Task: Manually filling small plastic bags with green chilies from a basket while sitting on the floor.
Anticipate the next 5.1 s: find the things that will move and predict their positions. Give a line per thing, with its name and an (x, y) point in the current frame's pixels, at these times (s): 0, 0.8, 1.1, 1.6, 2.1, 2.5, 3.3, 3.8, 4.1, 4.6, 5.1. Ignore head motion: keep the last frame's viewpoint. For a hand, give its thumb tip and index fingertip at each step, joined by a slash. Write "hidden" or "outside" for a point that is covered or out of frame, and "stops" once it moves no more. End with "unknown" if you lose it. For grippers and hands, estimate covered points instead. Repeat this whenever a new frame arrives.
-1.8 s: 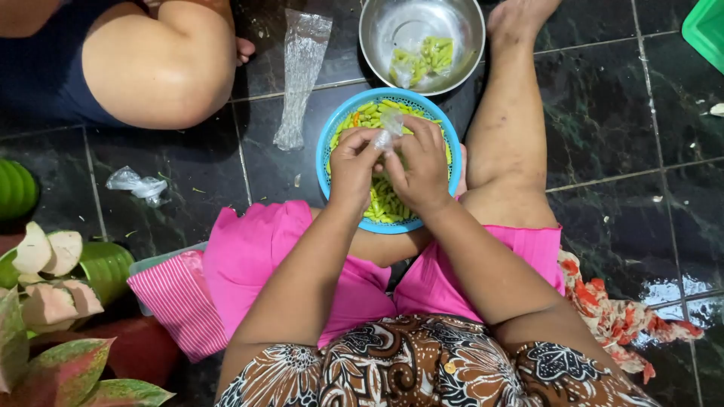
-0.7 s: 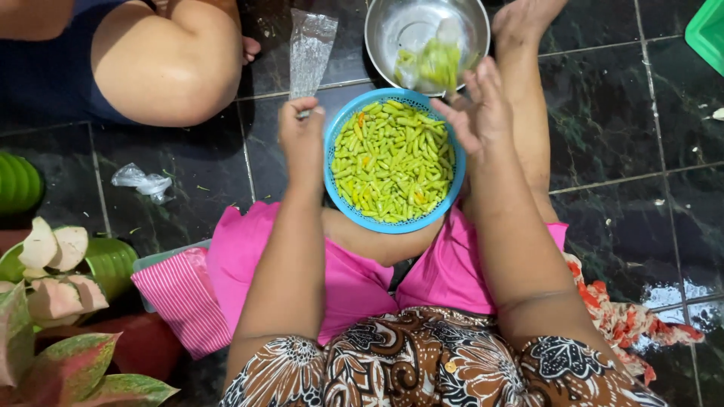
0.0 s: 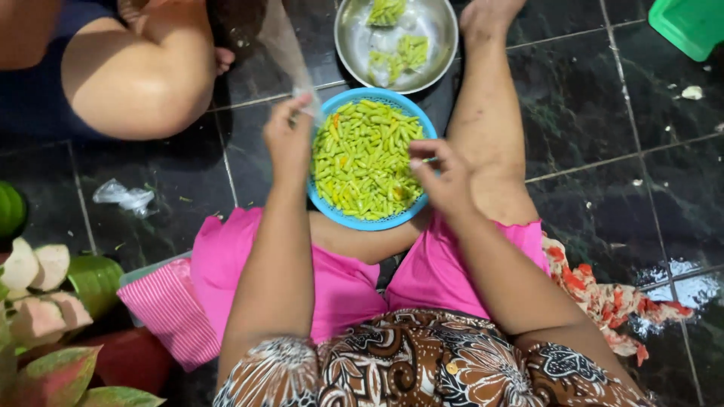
clear plastic bag for chilies: (288, 57) (344, 102) (387, 122) (380, 128) (380, 131) (385, 135) (383, 133) (381, 138) (390, 142) (381, 147) (329, 123)
left hand: (306, 117)/(308, 100) (376, 138)/(376, 137) (381, 142)/(383, 142) (364, 132)/(366, 127) (369, 144)/(368, 127) (372, 162)/(381, 124) (370, 161)/(372, 125) (371, 153)/(375, 123) (403, 173)/(382, 108) (397, 186)/(390, 130) (357, 150)/(334, 105)
right hand: (410, 162)/(413, 143) (401, 146)/(399, 140) (416, 147)/(409, 151) (400, 163)/(411, 137) (399, 153)/(404, 153) (409, 147)/(412, 152) (413, 150)/(413, 132) (397, 163)/(399, 137) (409, 149)/(410, 147) (412, 157)/(416, 122) (393, 145)/(395, 112)

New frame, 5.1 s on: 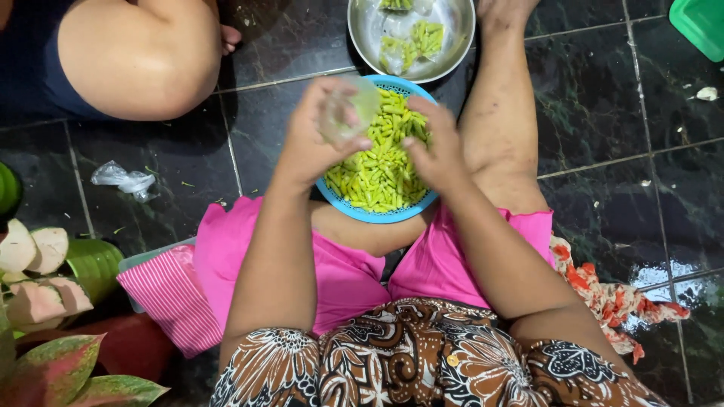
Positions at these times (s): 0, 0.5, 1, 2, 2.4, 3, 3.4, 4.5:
clear plastic bag for chilies: (347, 113) (314, 107) (308, 110) (387, 132) (385, 128) (376, 120) (378, 133) (352, 122)
left hand: (374, 143)/(351, 93) (342, 125)/(314, 80) (336, 128)/(312, 90) (410, 159)/(395, 112) (410, 157)/(393, 110) (403, 149)/(377, 94) (401, 154)/(381, 111) (379, 128)/(357, 95)
right hand: (407, 138)/(411, 103) (345, 176)/(351, 153) (357, 149)/(368, 155) (450, 57)/(440, 60) (464, 38)/(450, 56) (401, 107)/(405, 110) (403, 111)/(406, 116) (428, 100)/(417, 94)

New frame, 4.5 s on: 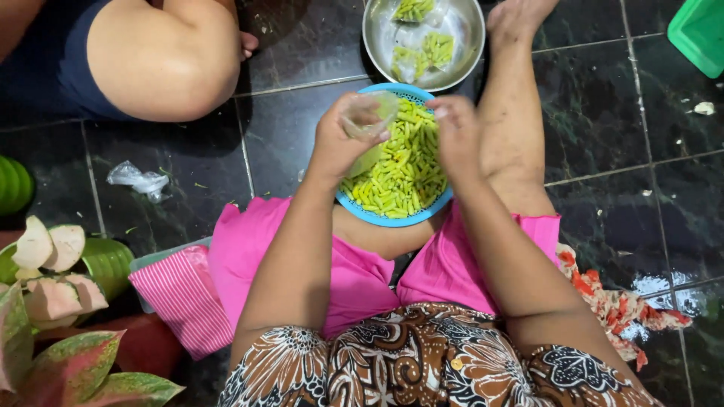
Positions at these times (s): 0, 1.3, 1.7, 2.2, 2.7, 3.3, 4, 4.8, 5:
clear plastic bag for chilies: (368, 127) (367, 124) (370, 124) (356, 125) (383, 143) (405, 148) (394, 142) (409, 142) (408, 144)
left hand: (394, 132)/(373, 101) (391, 143)/(371, 102) (394, 147)/(374, 101) (360, 116)/(346, 88) (375, 124)/(371, 119) (397, 130)/(392, 129) (382, 118)/(376, 122) (398, 127)/(388, 135) (393, 125)/(385, 134)
right hand: (442, 107)/(432, 101) (387, 150)/(396, 146) (375, 158)/(395, 153) (420, 119)/(404, 128) (449, 107)/(432, 115) (463, 90)/(461, 97) (475, 74)/(468, 88) (468, 81)/(469, 97) (435, 92)/(433, 103)

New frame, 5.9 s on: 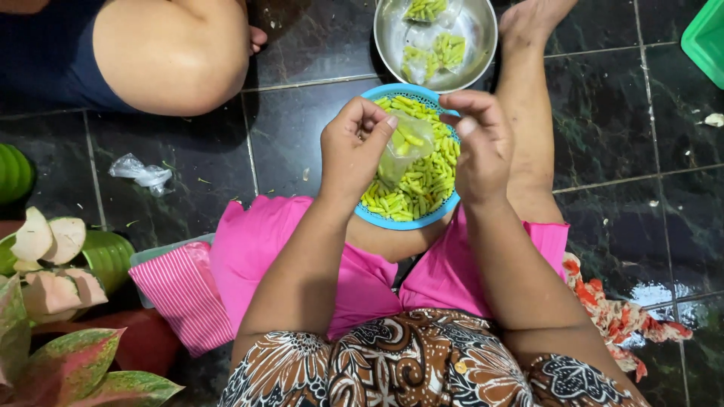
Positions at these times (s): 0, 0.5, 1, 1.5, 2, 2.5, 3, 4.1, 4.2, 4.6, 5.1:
clear plastic bag for chilies: (405, 145) (397, 142) (425, 150) (451, 159) (403, 158) (387, 147) (385, 171) (411, 145) (411, 148) (413, 148) (410, 158)
left hand: (391, 118)/(386, 121) (383, 116)/(379, 118) (417, 166)/(399, 90) (434, 186)/(446, 157) (395, 163)/(400, 154) (346, 116)/(347, 112) (398, 147)/(396, 142) (410, 136)/(406, 138) (413, 139)/(406, 138) (416, 145)/(412, 145) (414, 141)/(415, 133)
right hand: (464, 119)/(454, 99) (432, 141)/(419, 118) (410, 135)/(401, 131) (553, 91)/(526, 91) (423, 159)/(414, 126) (402, 172)/(403, 179) (412, 153)/(410, 154) (416, 142)/(413, 143) (415, 142)/(413, 144) (416, 145)/(418, 147) (418, 143)/(418, 147)

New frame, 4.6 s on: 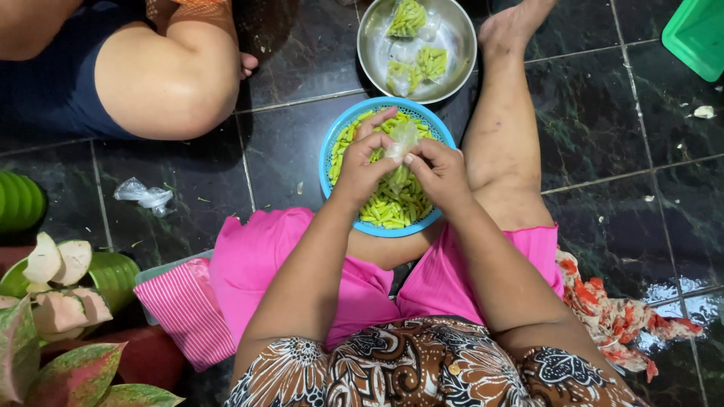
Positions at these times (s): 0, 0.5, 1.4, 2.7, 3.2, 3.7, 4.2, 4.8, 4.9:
clear plastic bag for chilies: (399, 158) (398, 168) (434, 75) (452, 40) stops
orange plastic bowl with chili packets: hidden hidden hidden outside outside (595, 56) (580, 48) stops
left hand: (401, 155)/(398, 156) (402, 152)/(402, 144) (346, 119)/(339, 107) (356, 126)/(337, 111) (357, 123)/(339, 108) (353, 123)/(335, 109) (358, 130)/(340, 112) stops
right hand: (403, 155)/(406, 158) (406, 153)/(407, 158) (461, 82)/(466, 82) outside (550, 2)/outside (590, 87)/(559, 89) (357, 13)/outside (316, 3)/outside (318, 15)/outside

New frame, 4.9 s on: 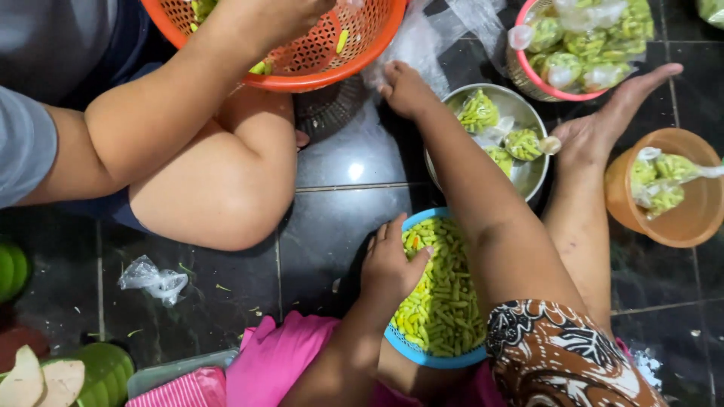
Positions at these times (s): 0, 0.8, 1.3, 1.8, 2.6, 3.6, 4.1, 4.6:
orange plastic bowl with chili packets: (667, 187) (670, 190) (719, 192) (479, 61) (447, 59) stops
bunch of empty clear plastic bags: (405, 51) (381, 237) (379, 240) (363, 211) (390, 187) (369, 224) stops
empty clear plastic bag: hidden hidden hidden hidden hidden (434, 255) (479, 381) (460, 352)
left hand: (429, 248)/(402, 213) (392, 224)/(386, 216) (392, 224)/(388, 224) (382, 220)/(358, 207) (392, 215)/(373, 195) (429, 263)/(423, 230) (452, 395)/(449, 361) (437, 376)/(431, 345)
right hand: (379, 87)/(385, 65) (688, 212)/(714, 241) (665, 230)/(664, 218) (504, 113)/(504, 113) (514, 213)/(505, 192) outside (625, 389)/(632, 393) outside/(437, 398)

